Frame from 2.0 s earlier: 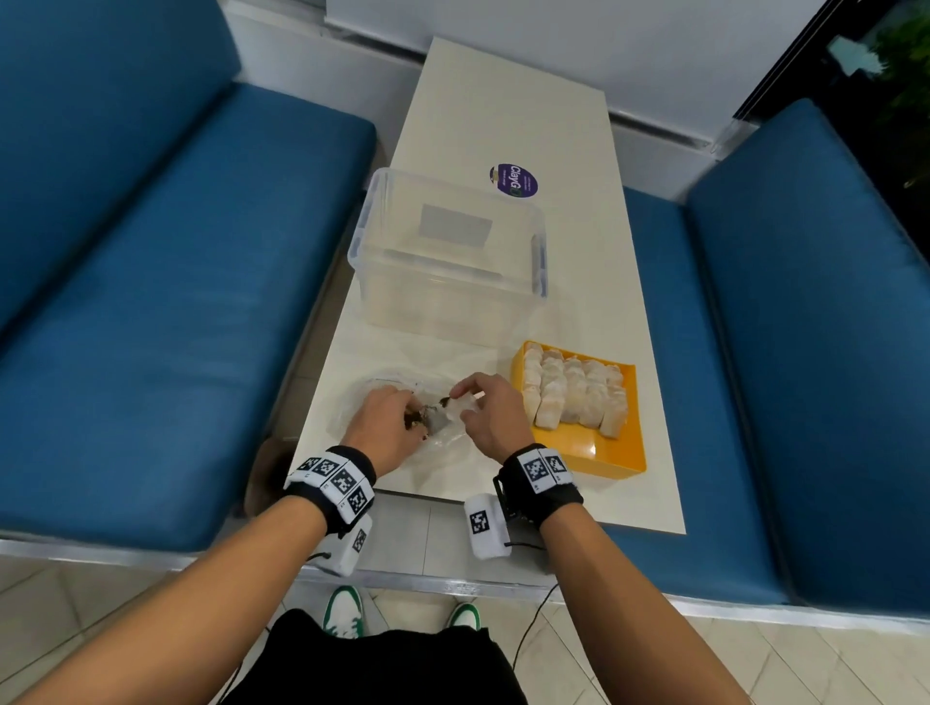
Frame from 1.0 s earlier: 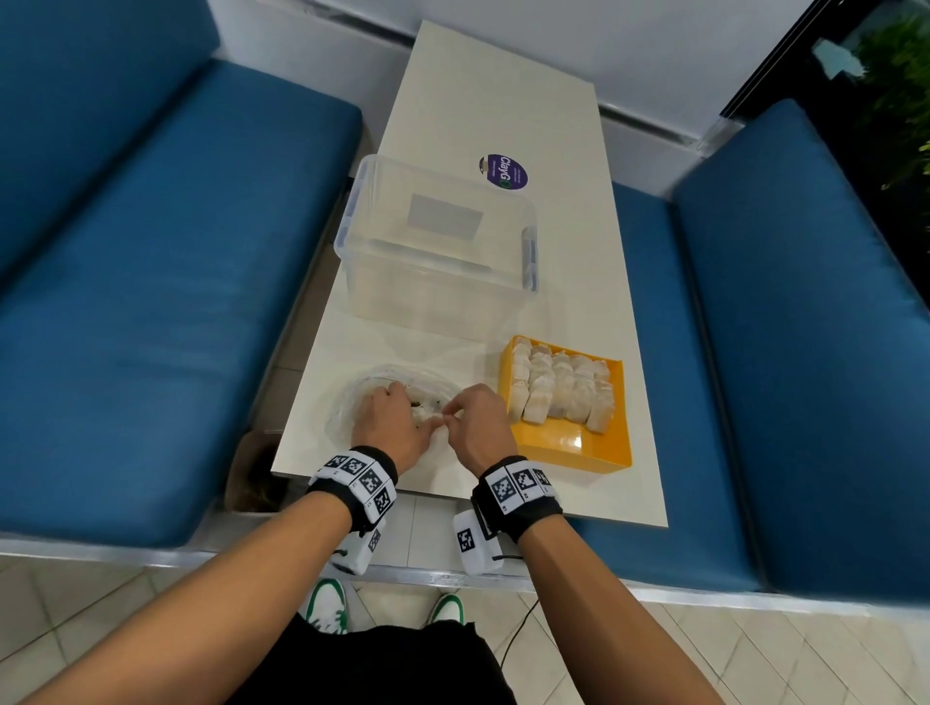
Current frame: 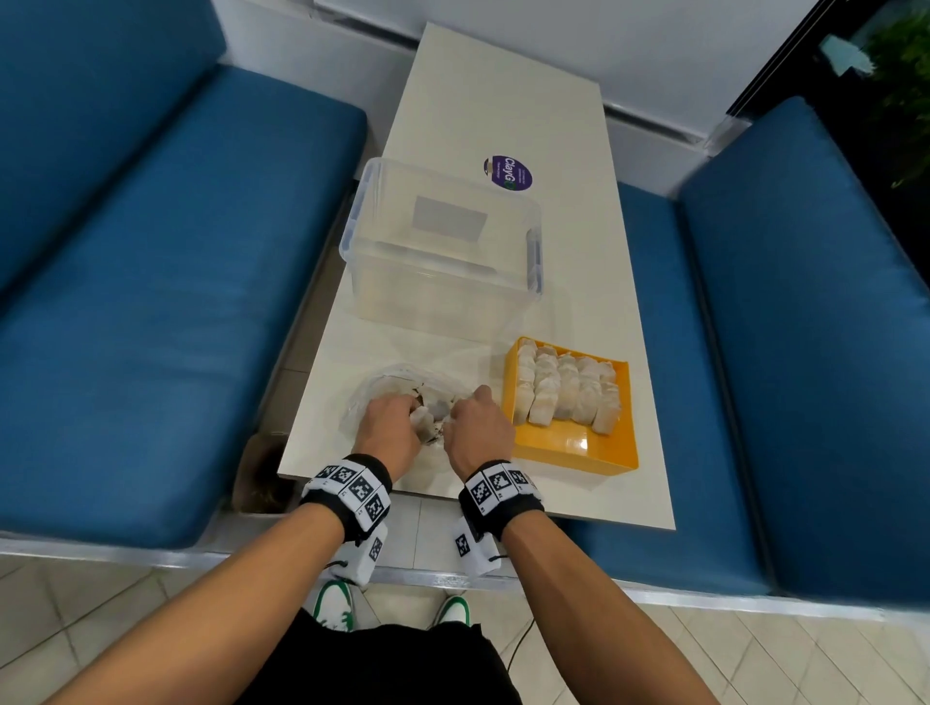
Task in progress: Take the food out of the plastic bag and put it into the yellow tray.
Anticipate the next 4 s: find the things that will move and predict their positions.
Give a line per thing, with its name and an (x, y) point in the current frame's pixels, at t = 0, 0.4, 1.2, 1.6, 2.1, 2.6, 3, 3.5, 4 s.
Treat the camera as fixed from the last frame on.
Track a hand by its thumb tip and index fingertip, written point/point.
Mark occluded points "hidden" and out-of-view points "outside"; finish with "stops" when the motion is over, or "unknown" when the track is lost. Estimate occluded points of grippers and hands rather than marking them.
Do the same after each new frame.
clear plastic bag: (413, 404) (402, 401) (414, 404) (410, 409) (410, 406) (410, 406) (396, 417) stops
left hand: (414, 424)/(418, 418) (405, 429)/(414, 423) (414, 402)/(431, 405) (422, 408)/(425, 403) (412, 410)/(414, 407) (402, 405)/(421, 402) (389, 376)/(395, 390) (353, 421)/(329, 428) (364, 413)/(345, 420)
right hand: (451, 420)/(458, 421) (427, 416)/(441, 408) (411, 423)/(419, 404) (444, 418)/(441, 409) (454, 432)/(444, 406) (448, 418)/(441, 407) (434, 416)/(424, 407) (400, 444)/(406, 418) (406, 431)/(407, 422)

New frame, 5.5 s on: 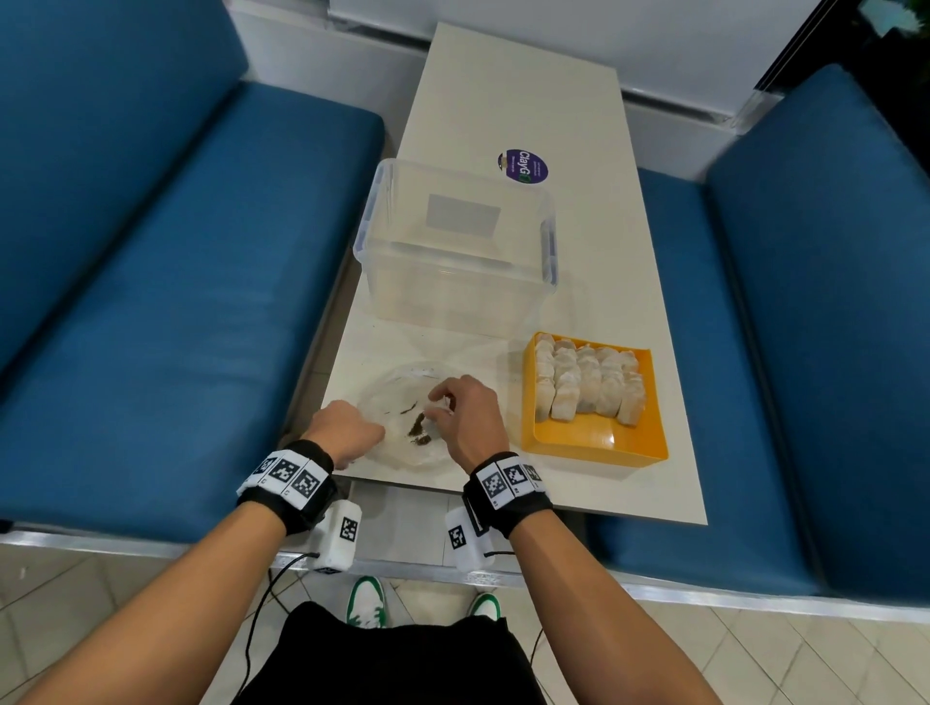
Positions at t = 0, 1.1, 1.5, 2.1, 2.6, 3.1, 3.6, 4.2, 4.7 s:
clear plastic bag: (407, 416) (412, 413) (428, 432) (431, 432) (431, 425) (462, 425) (458, 427) (450, 421) (437, 424)
small white food pouch: hidden (427, 422) (436, 404) (430, 395) (465, 401) (591, 422) (589, 406) hidden hidden
small white food pouch: hidden hidden hidden hidden hidden (486, 381) (494, 386) (517, 396) (506, 389)
left hand: (379, 430)/(363, 438) (375, 372)/(354, 369) (440, 406)/(444, 409) (437, 397)/(422, 415) (424, 387)/(406, 380) (470, 374)/(463, 397) (475, 376)/(468, 398) (505, 371)/(498, 384) (496, 390)/(486, 401)
right hand: (428, 409)/(431, 398) (435, 400)/(436, 384) (442, 386)/(441, 378) (438, 375)/(441, 376) (478, 380)/(474, 379) (594, 410)/(589, 411) (593, 386)/(589, 385) (505, 369)/(506, 368) (505, 365)/(504, 364)

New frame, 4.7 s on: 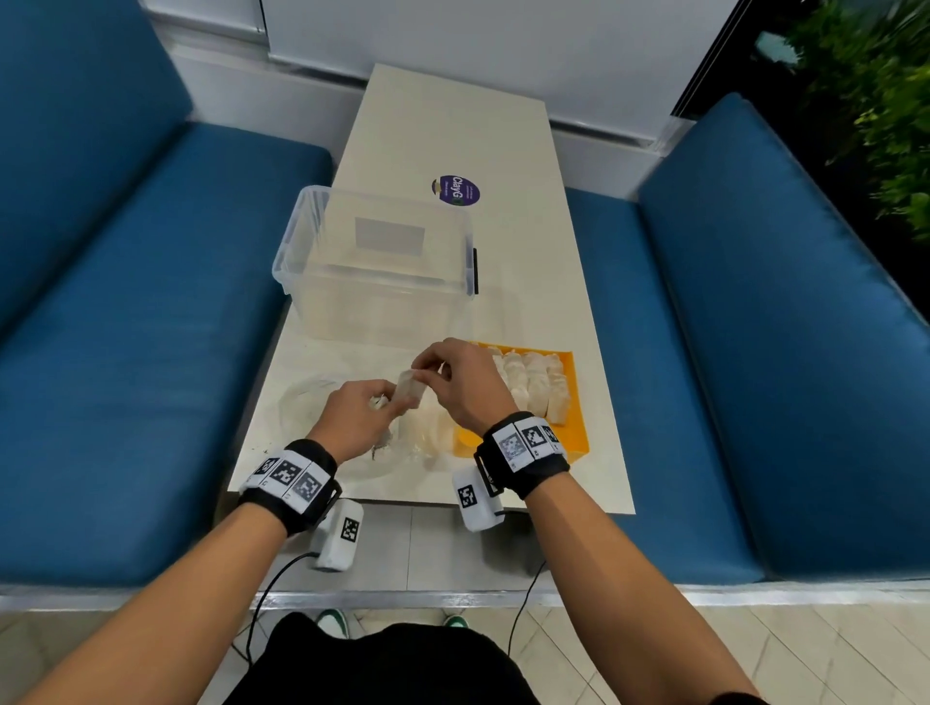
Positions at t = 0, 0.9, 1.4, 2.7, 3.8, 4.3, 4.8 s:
clear plastic bag: (356, 432) (375, 431) (371, 430) (367, 437) (377, 433) stops
small white food pouch: (408, 390) (537, 413) hidden (537, 408) stops
small white food pouch: hidden hidden hidden (393, 380) (427, 374) (547, 433) (560, 416)
left hand: (413, 395)/(405, 407) (386, 401)/(398, 396) (382, 396)/(396, 390) (395, 383)/(391, 391) (378, 379)/(378, 394) (370, 386)/(388, 392) (363, 380)/(370, 388)
right hand: (420, 370)/(419, 369) (548, 390)/(540, 395) (515, 366)/(508, 362) (406, 383)/(412, 389) (442, 362)/(442, 363) (554, 426)/(550, 426) (569, 392)/(565, 395)

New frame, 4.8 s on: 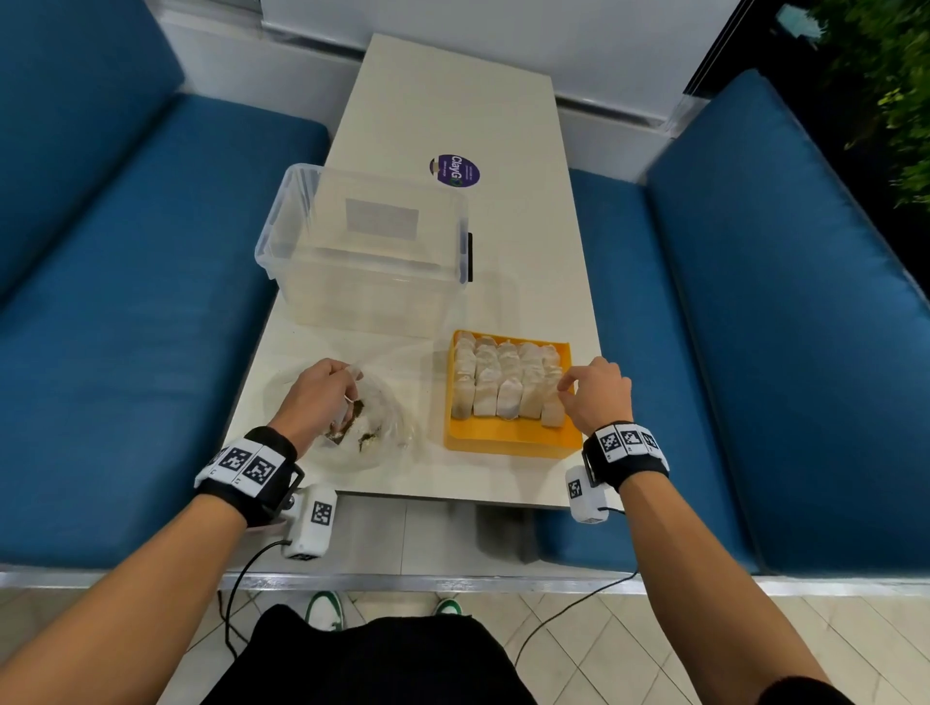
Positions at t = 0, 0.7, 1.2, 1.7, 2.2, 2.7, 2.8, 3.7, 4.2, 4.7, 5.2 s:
small white food pouch: hidden (386, 370) (374, 372) (436, 369) (466, 421) (461, 411) stops
small white food pouch: hidden hidden hidden hidden hidden (334, 390) (337, 387) (358, 377) (350, 381) (413, 372) (487, 421)
left hand: (349, 371)/(357, 379) (379, 370)/(391, 385) (379, 383)/(374, 374) (352, 390)/(358, 392) (339, 408)/(353, 385) (348, 402)/(351, 381) (356, 394)/(356, 380) (363, 381)/(357, 386) (367, 388)/(361, 384) (343, 400)/(359, 386) (343, 397)/(355, 381)
right hand: (564, 386)/(560, 388) (386, 361)/(392, 364) (375, 355)/(370, 356) (444, 355)/(445, 353) (465, 422)/(467, 416) (462, 382)/(465, 371) (455, 366)/(455, 359) (371, 366)/(375, 362) (363, 365)/(363, 361) (425, 355)/(424, 353) (495, 413)/(494, 411)

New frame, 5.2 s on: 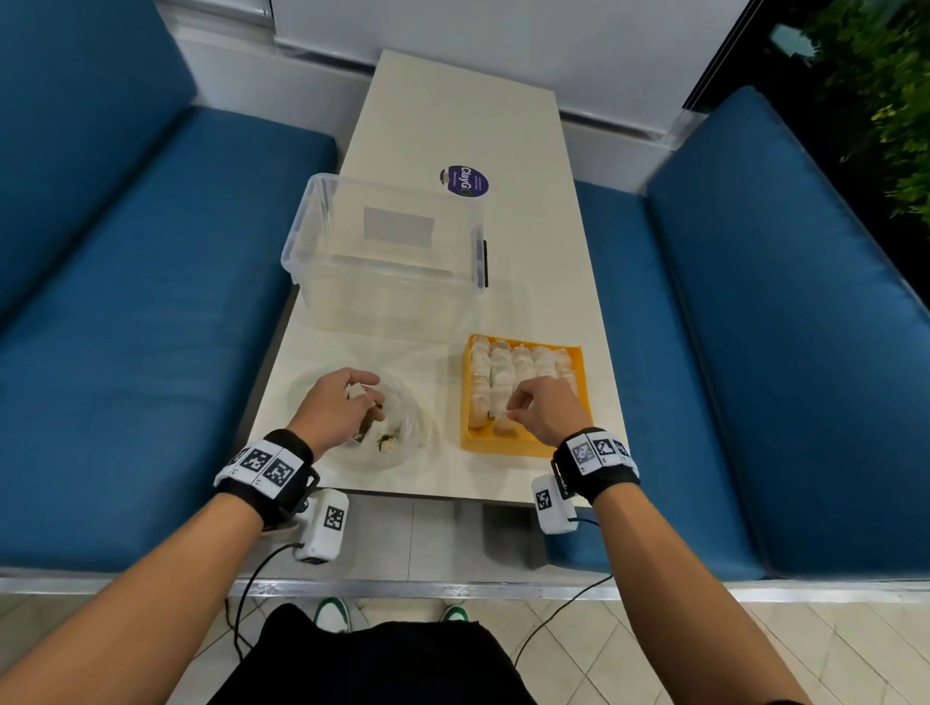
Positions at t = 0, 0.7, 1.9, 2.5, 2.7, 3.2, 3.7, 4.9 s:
small white food pouch: hidden (373, 392) (375, 387) (443, 372) (497, 397) (527, 422) (524, 405) (521, 414)
left hand: (366, 398)/(377, 382) (369, 407)/(387, 383) (387, 396)/(383, 393) (377, 388)/(376, 395) (376, 386)/(376, 389) (369, 390)/(376, 380) (349, 407)/(374, 381) (346, 407)/(370, 378)
right hand: (511, 414)/(511, 412) (499, 367)/(493, 363) (387, 376)/(387, 376) (456, 360)/(455, 358) (509, 385)/(507, 383) (537, 409)/(534, 408) (541, 393)/(527, 388) (516, 384)/(510, 380)

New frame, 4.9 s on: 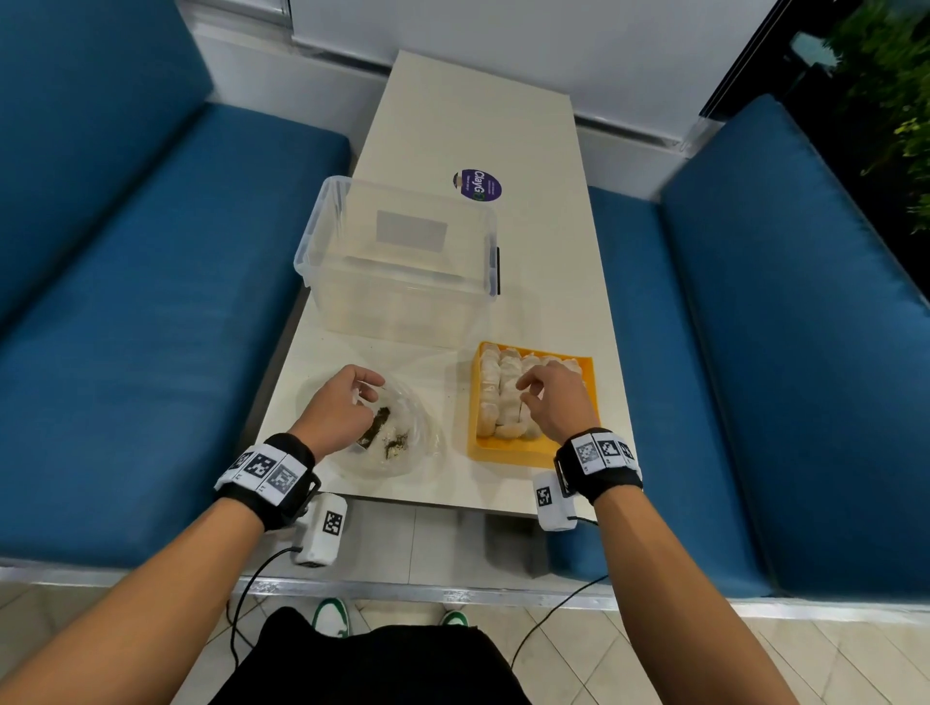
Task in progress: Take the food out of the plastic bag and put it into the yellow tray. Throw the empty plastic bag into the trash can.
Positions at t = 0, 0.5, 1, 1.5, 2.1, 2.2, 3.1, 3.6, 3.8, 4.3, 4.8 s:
small white food pouch: hidden hidden hidden hidden (360, 392) (364, 392) (385, 391) (414, 389) (490, 399) (555, 437) (555, 424)
left hand: (354, 413)/(379, 384) (354, 416)/(380, 389) (354, 415)/(381, 389) (354, 413)/(379, 389) (355, 414)/(381, 379) (360, 415)/(383, 374) (388, 402)/(383, 394) (380, 409)/(386, 400) (380, 409)/(386, 403) (385, 412)/(395, 409) (388, 408)/(395, 404)
right hand: (526, 394)/(520, 389) (520, 424)/(512, 419) (527, 431)/(513, 430) (512, 412)/(513, 413) (511, 378)/(513, 387) (493, 376)/(487, 375) (389, 371)/(385, 370) (426, 371)/(423, 369) (508, 383)/(504, 383) (566, 421)/(560, 422) (569, 400)/(558, 399)

